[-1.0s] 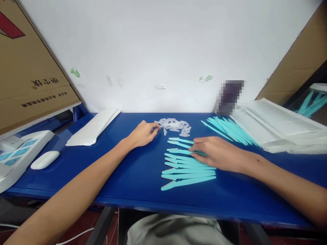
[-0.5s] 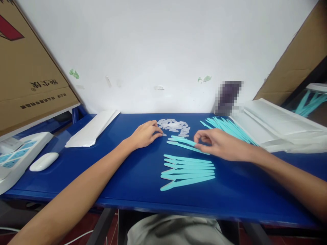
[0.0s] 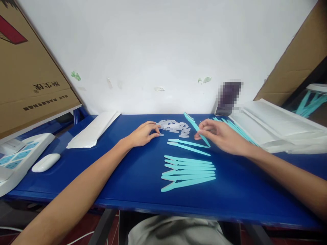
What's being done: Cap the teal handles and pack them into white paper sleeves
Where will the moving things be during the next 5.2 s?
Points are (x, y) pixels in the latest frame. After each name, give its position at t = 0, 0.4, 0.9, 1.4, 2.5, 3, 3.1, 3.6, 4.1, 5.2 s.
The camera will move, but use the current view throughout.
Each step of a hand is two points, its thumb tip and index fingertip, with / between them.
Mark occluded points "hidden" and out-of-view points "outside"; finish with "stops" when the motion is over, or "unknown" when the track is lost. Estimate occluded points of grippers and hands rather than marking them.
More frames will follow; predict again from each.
teal plastic handles: (197, 129) (195, 129) (203, 126) (203, 127) (203, 129) (203, 131) (202, 131) (193, 132) stops
small clear plastic cap: (161, 135) (163, 141) (162, 141) (159, 140) (186, 142) (184, 141) (183, 142) (177, 140) (173, 135) (173, 136)
left hand: (160, 135)/(159, 136) (162, 143)/(162, 143) (161, 143)/(167, 141) (162, 142)/(164, 141) (179, 136)/(180, 132) (176, 144)/(178, 138) (177, 147)/(181, 139) (174, 143)/(178, 143) (169, 137)/(173, 135) (173, 139)/(170, 137)
right hand: (197, 131)/(199, 132) (197, 131)/(195, 131) (200, 131)/(198, 132) (198, 134)/(197, 133) (184, 135)/(188, 141) (188, 135)/(190, 140) (187, 136)/(190, 140) (191, 135)/(189, 134) (196, 140)/(189, 136) (198, 136)/(190, 133)

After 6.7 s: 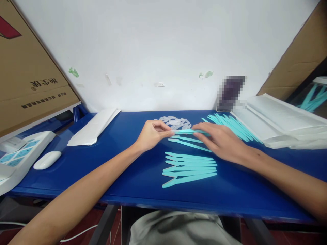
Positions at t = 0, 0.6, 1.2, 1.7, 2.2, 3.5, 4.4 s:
teal plastic handles: (191, 132) (191, 136) (191, 138) (190, 141) (185, 139) hidden hidden
pair of teal plastic handles: (190, 158) (190, 158) (190, 158) (190, 158) (190, 158) (193, 142) (194, 132)
small clear plastic cap: (174, 131) (177, 133) (182, 136) (180, 138) hidden hidden hidden
left hand: (176, 135)/(170, 133) (178, 136)/(178, 133) (182, 137)/(183, 133) (182, 143)/(177, 139) (158, 123)/(158, 127) (161, 136)/(160, 136) (162, 129)/(163, 131)
right hand: (195, 134)/(190, 131) (194, 137)/(187, 137) (191, 140)/(184, 142) (192, 143)/(190, 149) (186, 140)/(184, 138) (197, 148)/(200, 147) (195, 135)/(192, 138)

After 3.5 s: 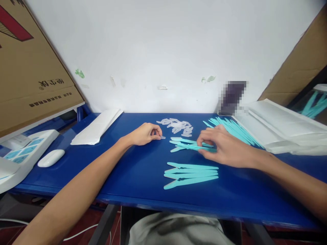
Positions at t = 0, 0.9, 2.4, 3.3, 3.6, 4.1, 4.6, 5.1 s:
pair of teal plastic handles: (195, 144) (196, 135) (194, 139) (196, 135) (197, 134) (196, 136) (195, 137) (193, 137)
small clear plastic cap: (163, 137) (163, 133) (159, 135) (157, 135) (157, 134) (157, 134) (159, 135) (171, 134)
left hand: (163, 138)/(162, 138) (164, 130)/(165, 133) (159, 135)/(159, 136) (156, 137)/(157, 138) (156, 135)/(158, 136) (156, 134)/(157, 135) (159, 135)/(159, 136) (169, 136)/(172, 135)
right hand: (198, 151)/(202, 150) (197, 137)/(194, 141) (196, 140)/(192, 140) (199, 134)/(196, 137) (200, 135)/(191, 131) (199, 135)/(197, 138) (198, 138)/(196, 141) (198, 139)/(196, 138)

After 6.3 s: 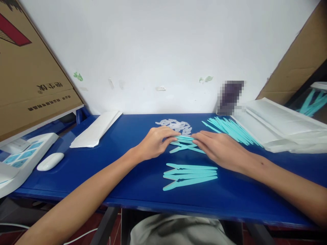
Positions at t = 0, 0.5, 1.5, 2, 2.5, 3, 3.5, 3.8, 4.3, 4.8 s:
pair of teal plastic handles: (191, 169) (191, 169) (191, 169) (191, 164) (192, 145) (198, 127) (203, 126) (198, 129) stops
small clear plastic cap: hidden hidden hidden (158, 123) (158, 123) (160, 124) (157, 130) (153, 136) (154, 144) (161, 141)
left hand: (176, 138)/(181, 136) (179, 146)/(183, 142) (163, 126)/(164, 130) (152, 124)/(153, 126) (154, 127)/(157, 123) (159, 129)/(162, 122) (154, 135)/(158, 133) (151, 137)/(156, 137) (152, 145)/(151, 144) (160, 142)/(158, 142)
right hand: (195, 142)/(192, 142) (193, 144)/(194, 146) (194, 169)/(195, 167) (195, 166)/(198, 165) (195, 157)/(201, 160) (203, 128)/(200, 132) (198, 135)/(198, 132) (198, 133)/(196, 136) (199, 133)/(207, 141) (200, 131)/(208, 141)

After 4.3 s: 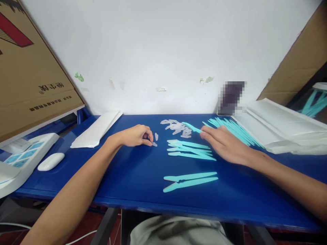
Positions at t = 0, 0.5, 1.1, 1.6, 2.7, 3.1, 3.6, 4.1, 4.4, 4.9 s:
pair of teal plastic handles: (199, 131) (200, 131) (197, 133) (194, 137) (190, 139) (189, 139) (191, 140) (191, 142) (192, 147) (186, 144)
small clear plastic cap: (154, 144) (162, 141) (158, 136) (169, 136) (174, 137) (174, 137) (178, 138) (178, 137) (181, 142) hidden
left hand: (153, 145)/(151, 144) (161, 143)/(158, 142) (156, 138)/(155, 139) (164, 136)/(166, 137) (172, 139)/(171, 139) (173, 139)/(170, 138) (177, 140)/(175, 138) (182, 140)/(179, 135) (186, 146)/(181, 142) (160, 123)/(160, 131)
right hand: (200, 133)/(208, 142) (201, 132)/(209, 142) (200, 136)/(195, 133) (198, 142)/(190, 137) (197, 144)/(185, 137) (198, 145)/(185, 138) (198, 144)/(186, 138) (193, 144)/(190, 152) (194, 147)/(192, 157) (189, 151)/(191, 154)

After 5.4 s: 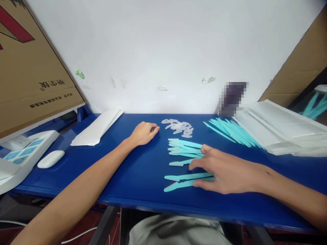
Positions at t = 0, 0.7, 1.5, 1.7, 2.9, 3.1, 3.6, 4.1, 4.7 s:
pair of teal plastic handles: (191, 180) (190, 174) (203, 128) (204, 129) (200, 137) (200, 137) (198, 138) (201, 136) (201, 136)
small clear plastic cap: hidden hidden hidden (174, 130) (162, 137) (156, 135) (150, 128) (156, 131) (155, 130)
left hand: (159, 128)/(158, 133) (158, 127)/(158, 131) (168, 134)/(178, 131) (166, 135)/(176, 132) (154, 138)/(163, 140) (150, 135)/(158, 137) (148, 131)/(153, 128) (155, 132)/(159, 133) (154, 132)/(154, 133)
right hand: (195, 185)/(192, 174) (194, 174)/(198, 178) (204, 132)/(200, 130) (203, 133)/(201, 130) (198, 140)/(203, 148) (199, 140)/(201, 146) (199, 141)/(205, 149) (200, 139)/(208, 148) (200, 138)/(202, 142)

